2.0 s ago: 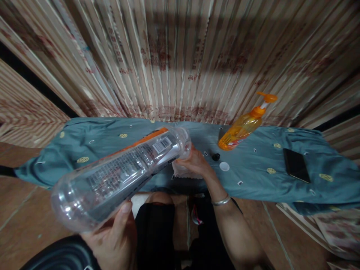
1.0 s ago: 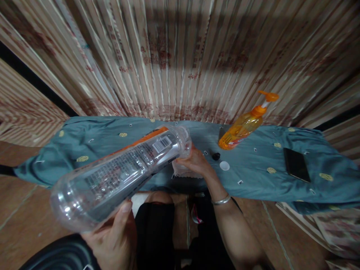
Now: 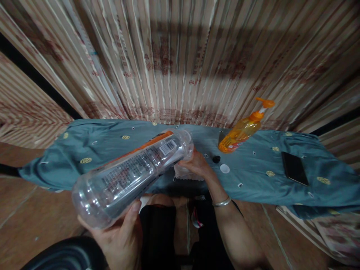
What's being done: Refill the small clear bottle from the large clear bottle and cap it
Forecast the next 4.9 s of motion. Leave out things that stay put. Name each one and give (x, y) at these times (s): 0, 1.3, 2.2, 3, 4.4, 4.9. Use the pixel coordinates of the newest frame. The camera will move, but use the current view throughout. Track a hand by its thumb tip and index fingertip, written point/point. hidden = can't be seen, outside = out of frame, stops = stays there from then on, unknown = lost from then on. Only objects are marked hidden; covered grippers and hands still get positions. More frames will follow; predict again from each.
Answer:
left hand: (141, 195)/(97, 189) (138, 198)/(100, 194) (136, 197)/(96, 188) (139, 202)/(96, 197) stops

